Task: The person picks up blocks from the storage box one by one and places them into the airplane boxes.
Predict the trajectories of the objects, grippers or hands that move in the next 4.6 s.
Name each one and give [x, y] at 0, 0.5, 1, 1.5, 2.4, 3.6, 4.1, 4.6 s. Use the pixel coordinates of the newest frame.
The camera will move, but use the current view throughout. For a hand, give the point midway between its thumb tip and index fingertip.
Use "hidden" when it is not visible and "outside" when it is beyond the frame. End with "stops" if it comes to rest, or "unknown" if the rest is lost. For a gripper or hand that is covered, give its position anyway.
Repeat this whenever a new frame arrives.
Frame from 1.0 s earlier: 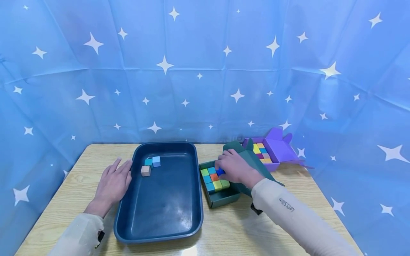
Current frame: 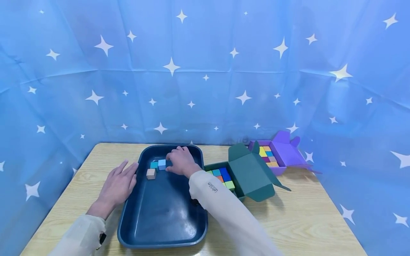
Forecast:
light blue block: [162, 164] [161, 167] [161, 167] [172, 162] [212, 168] [217, 194] [216, 196] [218, 197]
right hand: [171, 164] [166, 166] [167, 166] [177, 162] [216, 169] [223, 195] [222, 197] [217, 189]

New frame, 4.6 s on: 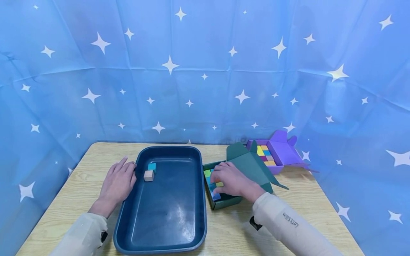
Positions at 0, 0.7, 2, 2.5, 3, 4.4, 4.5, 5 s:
beige wooden block: [149, 176] [149, 176] [148, 176] [149, 177] [155, 173] [219, 179] [222, 184] [223, 192]
right hand: [216, 189] [165, 173] [153, 176] [154, 177] [160, 173] [224, 182] [227, 185] [229, 194]

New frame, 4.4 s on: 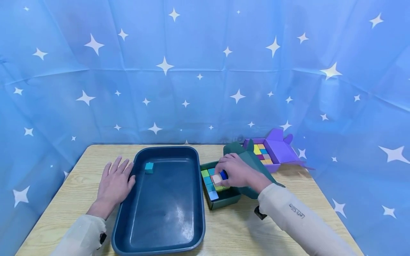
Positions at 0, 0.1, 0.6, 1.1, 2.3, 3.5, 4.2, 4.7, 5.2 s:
beige wooden block: [217, 179] [219, 183] [221, 192] [221, 192] hidden [221, 193] stops
teal block: [149, 168] [149, 168] [149, 168] [149, 168] [149, 168] [148, 167] [152, 161] [172, 160] [201, 162]
right hand: [221, 181] [224, 185] [226, 193] [227, 194] [178, 171] [154, 167] [160, 161] [179, 160] [206, 162]

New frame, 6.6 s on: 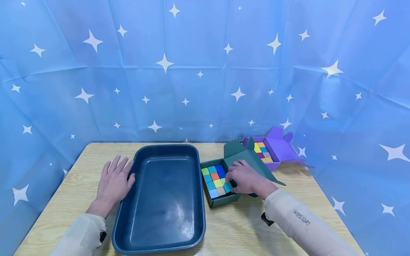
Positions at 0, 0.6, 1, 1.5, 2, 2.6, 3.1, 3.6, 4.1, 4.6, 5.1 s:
dark green cardboard box: [234, 178] [234, 178] [234, 178] [235, 179] [239, 185] [239, 185] [244, 189] [255, 192] [265, 190] [278, 190] [288, 188]
right hand: [234, 188] [234, 189] [217, 187] [219, 202] [222, 207] [211, 200] [215, 201] [225, 203] [236, 199] [249, 198] [260, 196]

